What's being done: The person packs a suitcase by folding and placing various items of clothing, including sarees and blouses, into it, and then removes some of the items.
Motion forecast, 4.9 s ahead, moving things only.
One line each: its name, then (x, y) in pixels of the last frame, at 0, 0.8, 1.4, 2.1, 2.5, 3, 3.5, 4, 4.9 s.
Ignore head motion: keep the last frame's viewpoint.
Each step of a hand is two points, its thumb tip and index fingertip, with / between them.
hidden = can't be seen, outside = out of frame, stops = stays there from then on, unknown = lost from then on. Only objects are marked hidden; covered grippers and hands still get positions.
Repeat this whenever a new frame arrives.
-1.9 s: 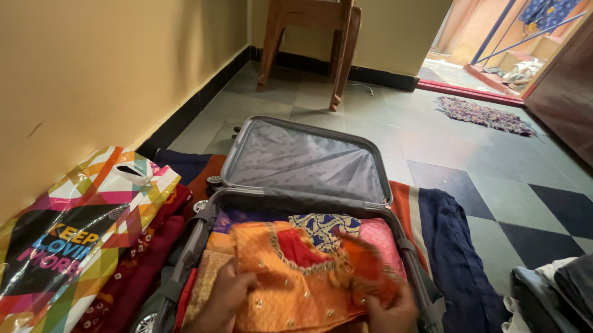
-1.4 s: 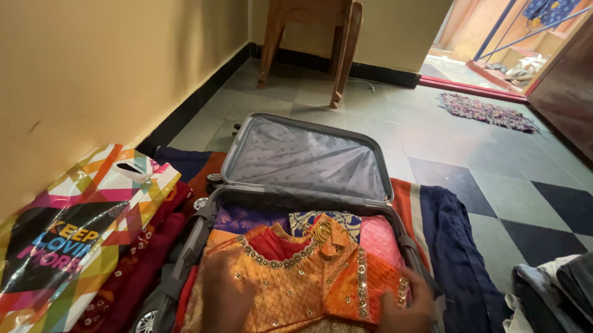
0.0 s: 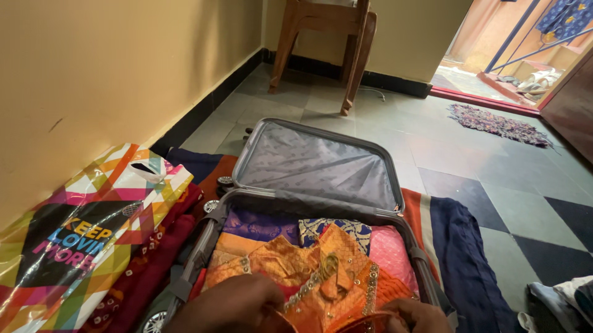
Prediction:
orange embroidered blouse: (310, 277) (286, 256) (294, 253) (292, 262) (317, 281) (323, 280) (330, 284) (324, 280) (263, 260)
left hand: (271, 328)/(264, 318) (254, 298)/(264, 288) (288, 321)/(286, 310) (331, 328)/(328, 324) outside/(318, 328) (246, 299)/(255, 279) (239, 283)/(244, 264) (241, 293)/(247, 285) (243, 258)/(236, 253)
right hand: (389, 312)/(385, 306) (322, 313)/(326, 281) (335, 308)/(343, 269) (381, 294)/(393, 276) (415, 298)/(453, 273) (439, 300)/(451, 292) (446, 295)/(473, 270) (418, 287)/(438, 268) (261, 291)/(255, 266)

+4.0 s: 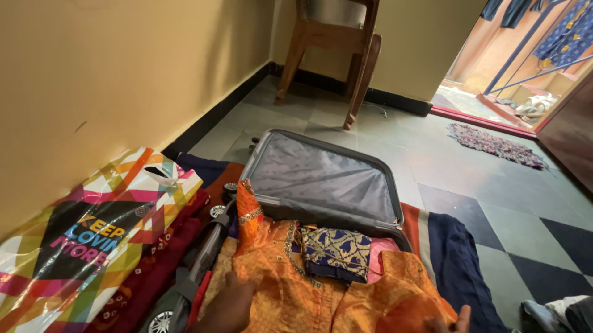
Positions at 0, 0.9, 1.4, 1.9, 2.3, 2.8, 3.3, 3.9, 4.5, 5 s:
orange embroidered blouse: (324, 294) (266, 270) (268, 272) (276, 284) (284, 282) (310, 304) (319, 301) (314, 285) (314, 296) (288, 253)
left hand: (244, 303)/(250, 295) (247, 267)/(240, 262) (243, 292)/(230, 253) (258, 289)/(239, 244) (259, 279)/(268, 251) (300, 296)/(316, 263) (291, 284)/(292, 272) (284, 267)/(284, 258) (292, 291)/(284, 272) (267, 258)/(258, 229)
right hand: (417, 306)/(436, 288) (264, 301)/(259, 276) unknown

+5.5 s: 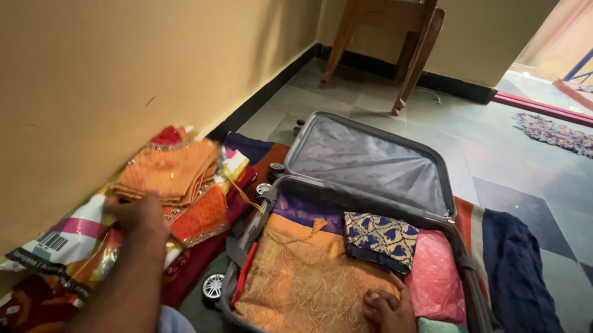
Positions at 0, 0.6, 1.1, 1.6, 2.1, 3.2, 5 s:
orange embroidered blouse: (176, 180) (182, 179) (182, 179) (170, 175) (189, 180) (194, 185) (194, 185)
navy and gold patterned blouse: (380, 240) (380, 240) (380, 240) (380, 240) (380, 240) (380, 240) (349, 268)
left hand: (161, 182)/(140, 176) (255, 219)/(281, 194) (290, 238)/(296, 234) (222, 180)/(225, 183) (181, 173)/(154, 152) (359, 275)/(367, 270) (323, 273)/(326, 247)
right hand: (373, 298)/(391, 279) (369, 299)/(375, 284) (372, 301)/(374, 289) (371, 300)/(371, 285) (371, 300)/(372, 289) (368, 307)/(367, 298) (387, 298)/(394, 286)

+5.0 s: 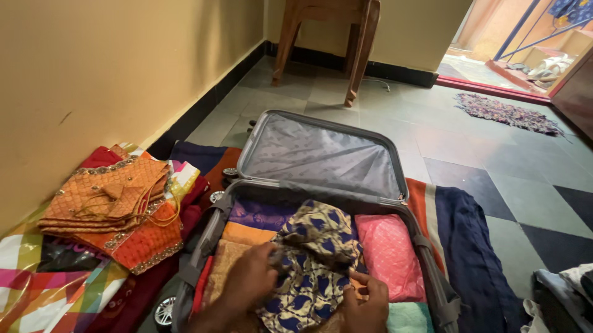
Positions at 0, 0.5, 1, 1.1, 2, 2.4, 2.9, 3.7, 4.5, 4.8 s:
navy and gold patterned blouse: (310, 264) (322, 275) (356, 258) (372, 248) (337, 269) (345, 261) (331, 265) (321, 267) (305, 267) (287, 263)
left hand: (276, 275)/(277, 248) (279, 273)/(278, 249) (260, 231)/(263, 214) (230, 210)/(231, 198) (265, 253)/(258, 251) (285, 262)/(299, 236) (270, 260)/(264, 235) (278, 331)/(289, 272) (307, 310)/(330, 279) (298, 330)/(336, 288)
right hand: (346, 287)/(352, 275) (369, 291)/(378, 300) (418, 282)/(426, 254) (436, 280)/(445, 257) (354, 302)/(358, 279) (344, 309)/(348, 279) (353, 295)/(366, 270) (348, 310)/(344, 281) (361, 308)/(353, 285) (344, 323)/(327, 296)

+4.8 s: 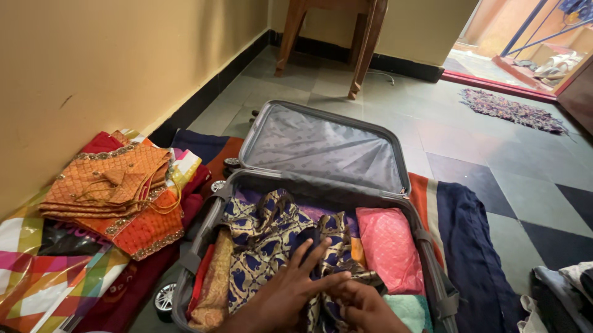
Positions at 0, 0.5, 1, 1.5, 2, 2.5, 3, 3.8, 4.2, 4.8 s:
navy and gold patterned blouse: (289, 252) (280, 245) (313, 252) (349, 273) (317, 267) (341, 274) (319, 262) (335, 278) (318, 266) (340, 273)
left hand: (300, 317)/(339, 277) (283, 279)/(292, 249) (320, 283)/(327, 275) (333, 300)/(312, 230) (316, 269)/(307, 238) (350, 314)/(321, 223) (322, 269)/(309, 240) (340, 327)/(343, 251) (322, 270)/(321, 240) outside/(349, 249)
right hand: (345, 312)/(329, 286) (370, 275)/(367, 265) (348, 289)/(356, 253) (347, 289)/(345, 263) (346, 293)/(375, 244) (342, 288)/(345, 261) (337, 289)/(355, 242) (337, 282)/(340, 253) (310, 306)/(338, 238) (339, 279)/(330, 271)

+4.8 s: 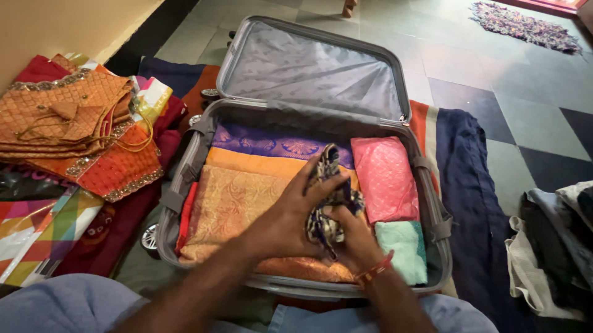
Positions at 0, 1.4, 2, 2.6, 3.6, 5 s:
navy and gold patterned blouse: (332, 202) (55, 72) (67, 93) stops
pink folded cloth: (385, 179) (385, 179) (385, 179) (385, 179) (370, 157) (302, 215)
left hand: (326, 262)/(343, 175) (59, 118)/(55, 36) (128, 102)/(114, 64) (292, 239)/(303, 196) (291, 224)/(296, 190) (275, 209)/(262, 210)
right hand: (332, 207)/(322, 200) (318, 208)/(326, 186) (329, 207)/(333, 188) (326, 214)/(325, 202) (393, 183)/(397, 164) (338, 212)/(332, 201)

